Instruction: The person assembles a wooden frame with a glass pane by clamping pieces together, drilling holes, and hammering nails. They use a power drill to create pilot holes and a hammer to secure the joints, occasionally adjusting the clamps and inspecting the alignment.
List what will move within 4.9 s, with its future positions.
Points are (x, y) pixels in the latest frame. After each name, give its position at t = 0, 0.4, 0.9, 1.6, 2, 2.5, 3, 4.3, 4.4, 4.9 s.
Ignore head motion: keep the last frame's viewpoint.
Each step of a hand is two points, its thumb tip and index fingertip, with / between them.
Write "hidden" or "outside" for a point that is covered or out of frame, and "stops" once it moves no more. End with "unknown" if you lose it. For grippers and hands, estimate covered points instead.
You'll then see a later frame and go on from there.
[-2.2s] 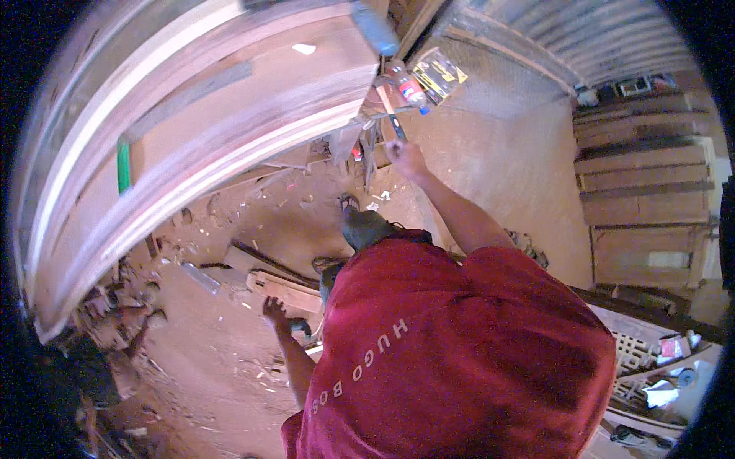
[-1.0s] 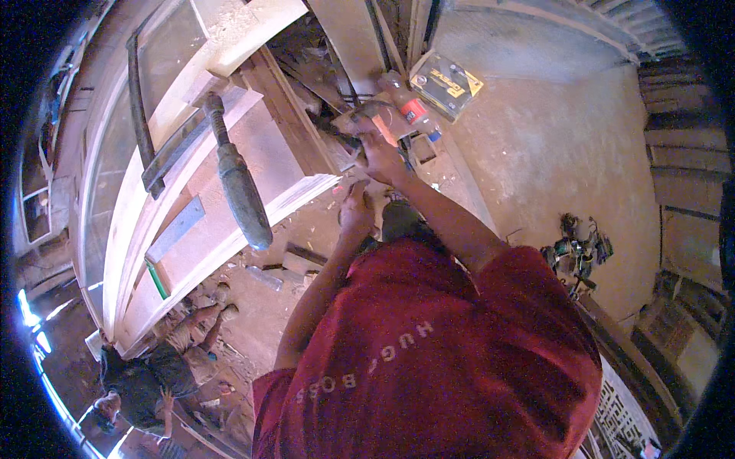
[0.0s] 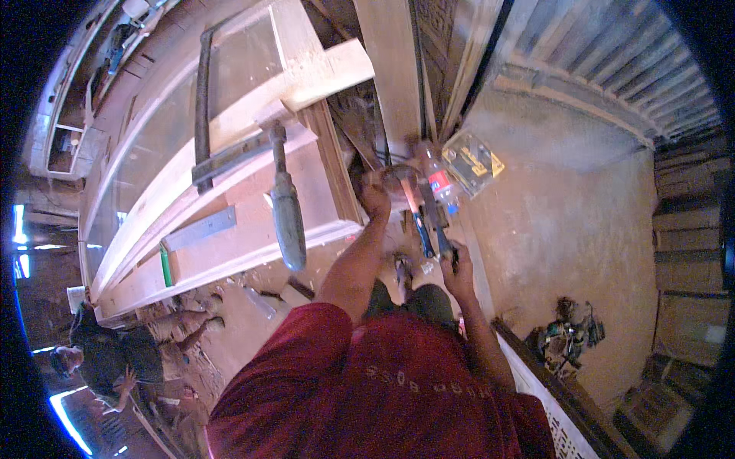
claw hammer with orange and black handle: (412, 203) (412, 203) (412, 203) (407, 191) (474, 145) outside (301, 65) outside (276, 87) (335, 23)
wood chisel: (439, 232) (384, 206) (382, 205) (382, 205) hidden hidden hidden hidden hidden hidden
small wooden peg: hidden hidden (273, 296) (262, 49) (294, 57) (289, 62) stops
small wooden peg: hidden hidden (248, 305) (199, 68) (238, 59) (221, 50) (216, 38) stops
left hand: (376, 183)/(371, 177) (365, 278)/(364, 272) (268, 299)/(268, 298) (272, 51)/(279, 51) (305, 55)/(310, 56) (292, 46)/(298, 36) (266, 34)/(287, 32) (261, 34)/(282, 38) stops
right hand: (444, 256)/(450, 242) (392, 230)/(400, 211) (400, 227)/(408, 210) (418, 228)/(423, 229) (439, 217)/(443, 213) (363, 118)/(391, 98) (359, 136)/(386, 115) (338, 103)/(371, 88) (336, 135)/(369, 116) (357, 121)/(383, 115)

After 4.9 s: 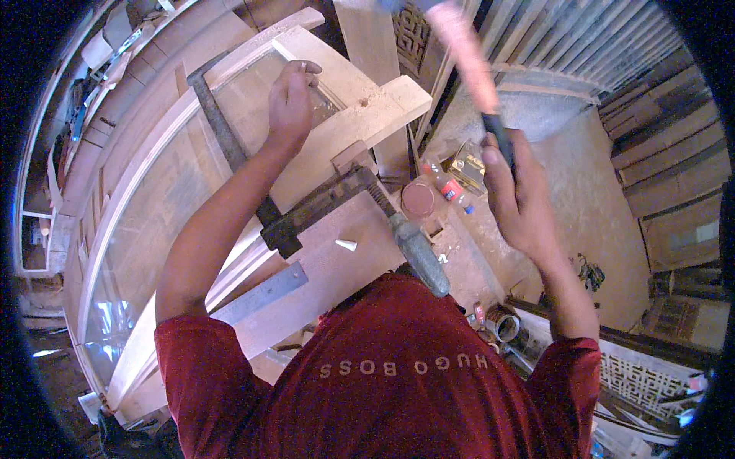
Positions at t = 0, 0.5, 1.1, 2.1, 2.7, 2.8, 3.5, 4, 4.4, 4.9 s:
claw hammer with orange and black handle: (474, 75) (460, 75) (358, 15) outside (315, 5) outside outside (305, 15) outside outside
small wooden peg: (302, 67) (266, 8) (272, 18) (271, 25) stops
left hand: (301, 70)/(318, 73) (274, 8)/(271, 4) (277, 17)/(272, 18) (231, 50)/(231, 47) (240, 47)/(235, 45) (233, 49)/(227, 49) (235, 51)/(229, 50) (242, 46)/(233, 46) (234, 51)/(227, 51) (234, 50)/(227, 51)
right hand: (478, 156)/(482, 147) (483, 143)/(486, 145) (385, 54)/(397, 63) outside (333, 7)/(350, 5) outside (317, 5)/(334, 8) (324, 22)/(342, 25) outside/(332, 1) outside/(332, 9)

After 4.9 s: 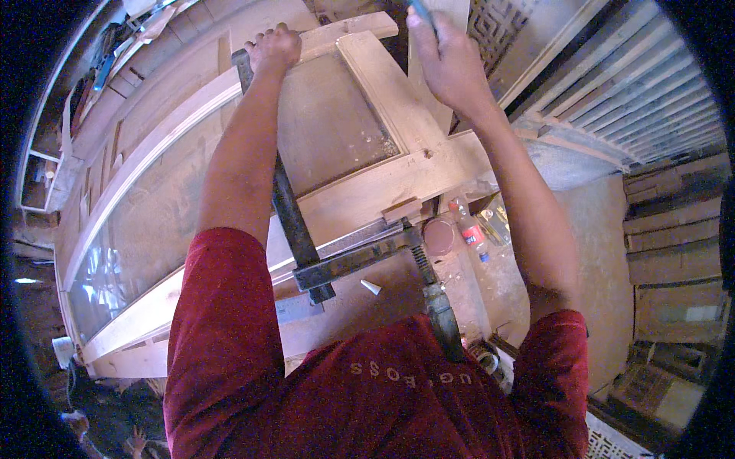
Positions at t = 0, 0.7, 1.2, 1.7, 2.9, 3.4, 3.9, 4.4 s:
claw hammer with orange and black handle: (418, 7) (570, 221) (439, 244) (447, 253) stops
large metal bar clamp: (350, 259) (350, 259) (350, 259) (352, 253) (356, 201) (357, 228) (318, 216) (410, 309)
left hand: (289, 34)/(281, 32) (328, 19)/(322, 12) (371, 76)/(363, 39) (312, 341)/(311, 317) (296, 216)/(324, 202) (325, 245)/(337, 227) (249, 168)/(276, 167) (331, 253)/(358, 186)
right hand: (413, 19)/(418, 30) (534, 258)/(531, 250) (452, 274)/(460, 264) (436, 288)/(406, 294) (417, 263)/(409, 269) (440, 304)/(420, 302) (479, 327)/(486, 297) (469, 359)/(504, 355)

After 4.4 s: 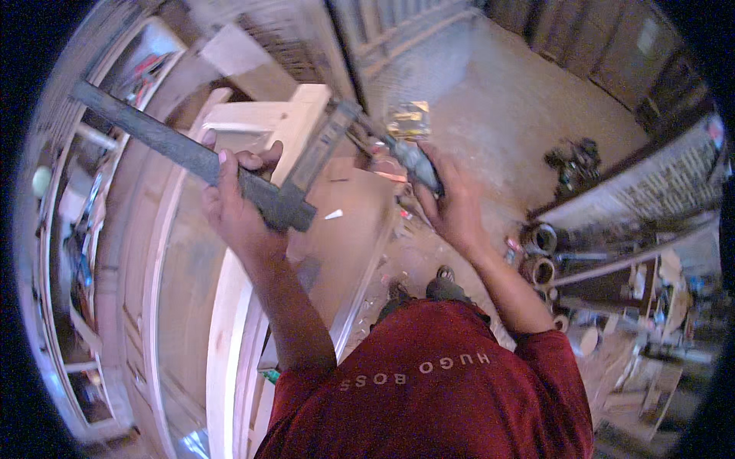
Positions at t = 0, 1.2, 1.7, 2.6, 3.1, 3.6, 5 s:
large metal bar clamp: (308, 166) (551, 230) (563, 248) (569, 305) (585, 287) hidden hidden
left hand: (215, 147)/(217, 130) (532, 237)/(529, 242) (534, 270)/(534, 276) (541, 275)/(539, 276) (415, 282)/(406, 285) (432, 288)/(425, 288) (409, 208)/(403, 197)
right hand: (424, 181)/(427, 145) (558, 265)/(555, 270) (554, 260)/(549, 259) (570, 325)/(570, 327) (589, 302)/(590, 304) (589, 297)/(591, 302) (428, 183)/(425, 178)

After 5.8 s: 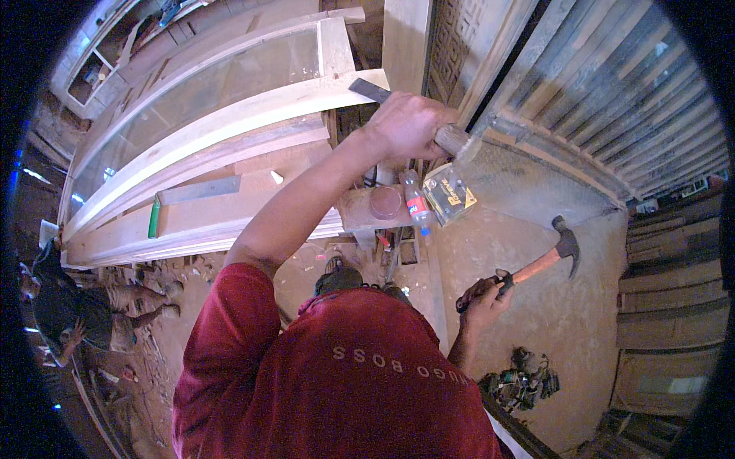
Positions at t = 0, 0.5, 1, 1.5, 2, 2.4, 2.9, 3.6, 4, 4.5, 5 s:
claw hammer with orange and black handle: (532, 269) (520, 257) (488, 216) (452, 201) (499, 202) (463, 155) (466, 119) (501, 61) (463, 43) (456, 53) (452, 51)
wood chisel: (411, 115) (399, 99) (393, 96) (367, 94) (368, 31) (367, 30) (382, 21) (390, 22) (382, 21) stops
left hand: (439, 147)/(443, 128) (435, 126)/(429, 108) (423, 122)/(425, 103) (401, 120)/(405, 103) (375, 47)/(385, 37) (378, 42)/(387, 31) (401, 30)/(402, 21) stops
right hand: (497, 278)/(497, 272) (488, 268)/(487, 262) (452, 219)/(442, 225) (430, 213)/(428, 225) (458, 198)/(452, 208) (418, 157)/(413, 176) (437, 131)/(429, 141) (490, 65)/(477, 66) (451, 55)/(441, 64) (442, 65)/(439, 74) (437, 64)/(436, 69)

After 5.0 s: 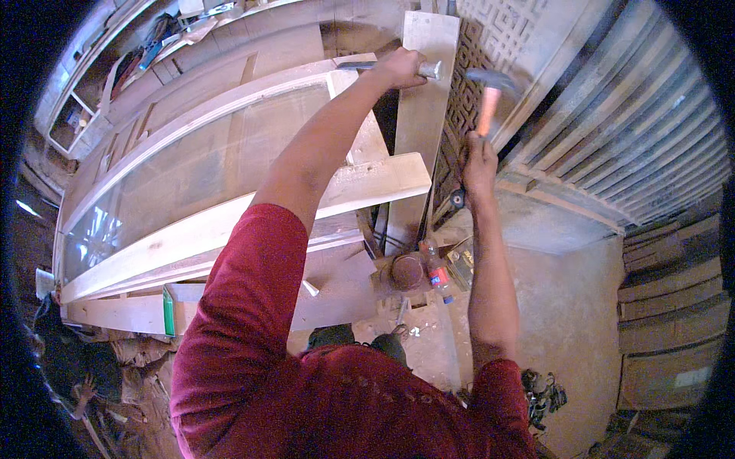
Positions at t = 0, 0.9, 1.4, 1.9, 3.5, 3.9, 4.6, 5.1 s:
claw hammer with orange and black handle: (483, 120) (549, 226) (522, 330) (491, 316) hidden hidden (433, 339) (71, 211)
wood chisel: (390, 68) (503, 250) (481, 344) (465, 347) hidden hidden (408, 366) (85, 283)
left hand: (424, 83)/(421, 69) (453, 206)/(471, 189) (356, 84)/(335, 67) (350, 86)/(346, 78) (233, 363)/(235, 363) (217, 360)/(225, 366) (126, 338)/(118, 325) (80, 296)/(70, 289)
right hand: (468, 136)/(465, 139) (515, 240)/(520, 242) (494, 333)/(497, 336) (469, 338)/(475, 335) (399, 270)/(408, 259) (427, 282)/(437, 272) (407, 331)/(428, 320) (78, 235)/(85, 227)

